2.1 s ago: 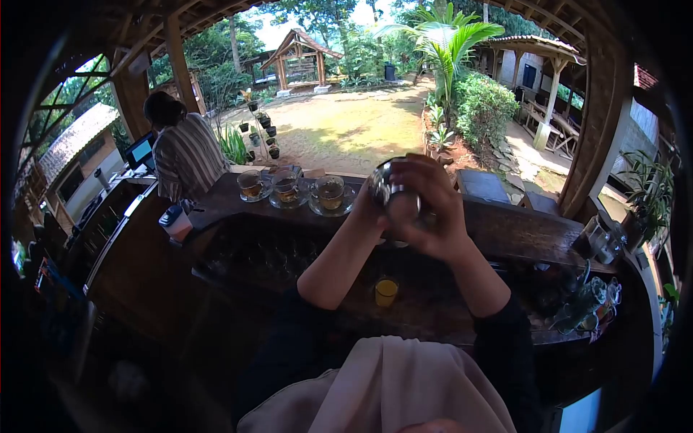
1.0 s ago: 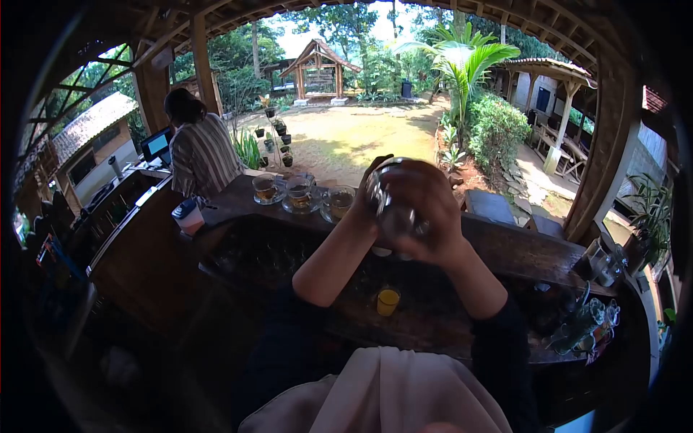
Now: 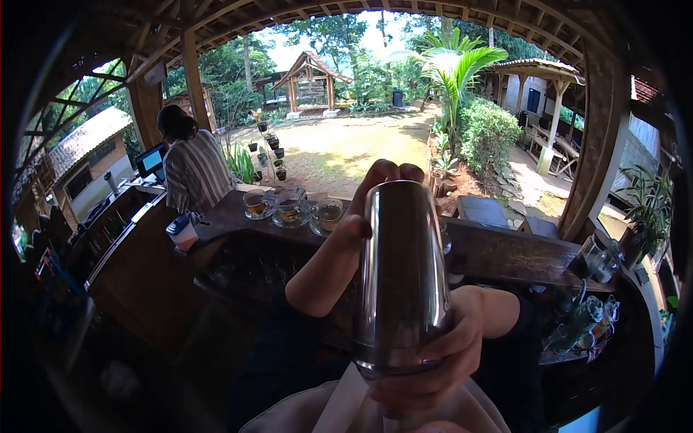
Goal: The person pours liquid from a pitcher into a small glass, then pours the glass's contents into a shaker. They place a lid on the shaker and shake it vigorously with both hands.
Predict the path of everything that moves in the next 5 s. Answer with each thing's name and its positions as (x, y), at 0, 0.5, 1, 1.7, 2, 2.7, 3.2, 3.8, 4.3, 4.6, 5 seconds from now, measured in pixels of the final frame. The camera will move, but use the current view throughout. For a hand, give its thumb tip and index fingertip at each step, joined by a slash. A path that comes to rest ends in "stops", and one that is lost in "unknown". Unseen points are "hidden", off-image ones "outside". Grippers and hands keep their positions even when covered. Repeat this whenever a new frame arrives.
stainless steel cocktail shaker: (401, 281) (544, 235) (636, 245) hidden (655, 286) (624, 262) (503, 201) (482, 286) (505, 325) (481, 226) (510, 227)
left hand: (358, 174)/(402, 165) (516, 159)/(546, 171) (623, 204)/(635, 213) unknown
right hand: (384, 294)/(380, 289) (539, 275)/(550, 249) (638, 276)/(650, 263) unknown

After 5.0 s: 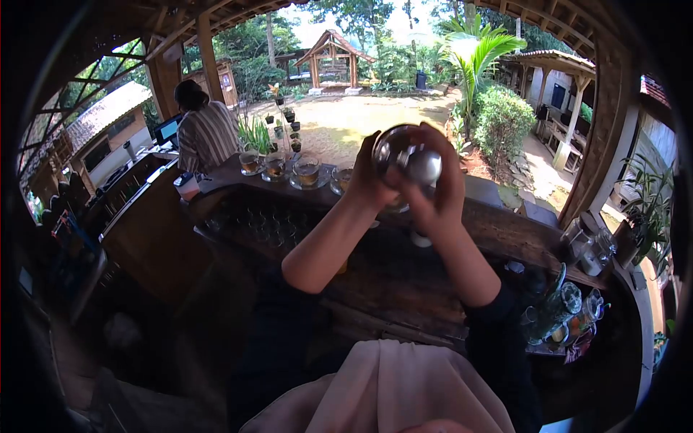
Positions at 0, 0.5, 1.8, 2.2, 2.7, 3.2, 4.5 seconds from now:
stainless steel cocktail shaker: (405, 158) (405, 180) (649, 234) (643, 264) (609, 282) (523, 256) (301, 172)
left hand: (371, 131)/(401, 133) (386, 123)/(425, 126) (634, 187)/(645, 204) (632, 206)/(643, 219) (607, 197)/(621, 214) (517, 200)/(540, 179) (293, 127)/(325, 121)
right hand: (388, 187)/(407, 148) (388, 242)/(394, 222) (642, 270)/(662, 243) (644, 293)/(661, 276) (589, 338)/(595, 330) (484, 334)/(473, 339) (287, 233)/(277, 231)

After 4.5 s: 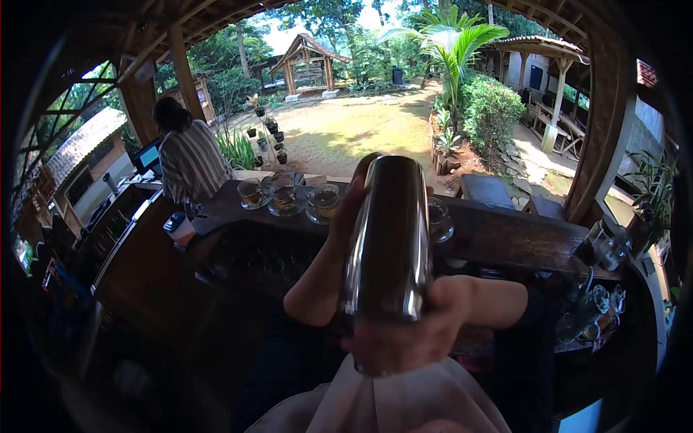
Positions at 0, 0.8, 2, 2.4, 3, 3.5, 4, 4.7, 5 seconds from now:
stainless steel cocktail shaker: (388, 247) (363, 221) (593, 238) (650, 282) hidden hidden (624, 337) (488, 240) (451, 287)
left hand: (357, 173)/(399, 162) (355, 174)/(382, 174) (559, 210)/(571, 211) (639, 228)/(647, 233) unknown
right hand: (379, 331)/(369, 334) (341, 276)/(333, 251) (602, 287)/(620, 260) (646, 325)/(663, 308) unknown

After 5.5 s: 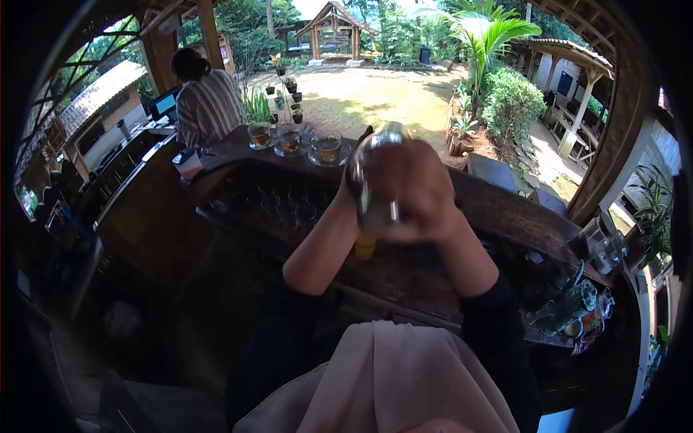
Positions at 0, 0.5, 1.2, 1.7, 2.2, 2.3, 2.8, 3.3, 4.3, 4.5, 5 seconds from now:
stainless steel cocktail shaker: (381, 179) (412, 174) (448, 275) (373, 249) (408, 245) (429, 241) (531, 250) (593, 216) (663, 262) (667, 293) (648, 239)
left hand: (351, 141)/(389, 136) (392, 177)/(403, 166) (376, 231)/(416, 193) (313, 170)/(366, 143) (353, 146)/(415, 142) (338, 165)/(409, 142) (485, 167)/(529, 175) (575, 177)/(587, 181) (656, 220)/(661, 232) unknown
right hand: (378, 215)/(380, 199) (415, 226)/(433, 179) (432, 309)/(434, 284) (375, 328)/(370, 338) (397, 315)/(400, 333) (408, 307)/(411, 319) (520, 313)/(530, 325) (594, 233)/(615, 212) unknown

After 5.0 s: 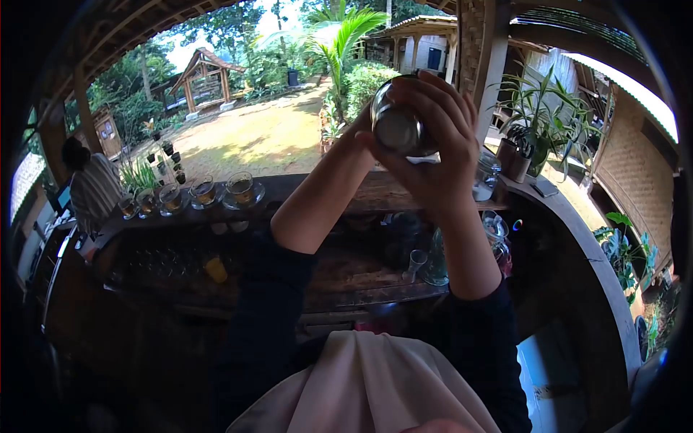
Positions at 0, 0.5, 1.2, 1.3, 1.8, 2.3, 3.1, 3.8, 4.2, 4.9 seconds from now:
stainless steel cocktail shaker: (404, 117) (249, 138) (120, 235) (127, 219) (129, 208) (158, 200) (138, 223) (183, 188) (267, 164) (507, 216)
left hand: (407, 97)/(430, 94) (236, 135)/(256, 122) (106, 208)/(126, 184) (118, 212)/(131, 195) (123, 205)/(142, 191) (155, 203)/(165, 192) (115, 201)/(137, 182) (179, 166)/(200, 154) (261, 164)/(282, 155) (456, 112)/(489, 110)
right hand: (372, 164)/(394, 127) (226, 165)/(235, 133) (115, 284)/(101, 261) (112, 251)/(104, 230) (114, 225)/(112, 201) (142, 212)/(149, 189) (141, 294)/(127, 261) (154, 213)/(151, 187) (235, 179)/(247, 151) (440, 296)/(488, 288)

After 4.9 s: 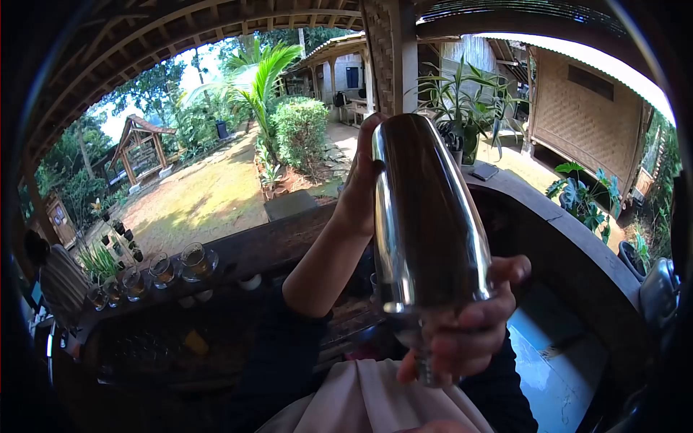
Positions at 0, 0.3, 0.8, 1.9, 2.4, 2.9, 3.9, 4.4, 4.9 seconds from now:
stainless steel cocktail shaker: (431, 233) (464, 193) (519, 221) (480, 168) (472, 157) (386, 174) (133, 308) (105, 337) (117, 328)
left hand: (363, 146)/(398, 130) (437, 139)/(449, 127) (462, 135)/(491, 131) (435, 106)/(462, 108) (438, 116)/(467, 115) (372, 158)/(395, 141) (134, 267)/(156, 253) (97, 300)/(107, 287) (108, 293)/(123, 281)
right hand: (383, 327)/(417, 313) (441, 234)/(481, 193) (472, 289)/(535, 254) (464, 200)/(508, 170) (463, 155)/(486, 133) (343, 184)/(389, 135) (115, 355)/(104, 341) (110, 382)/(99, 381) (123, 381)/(113, 382)

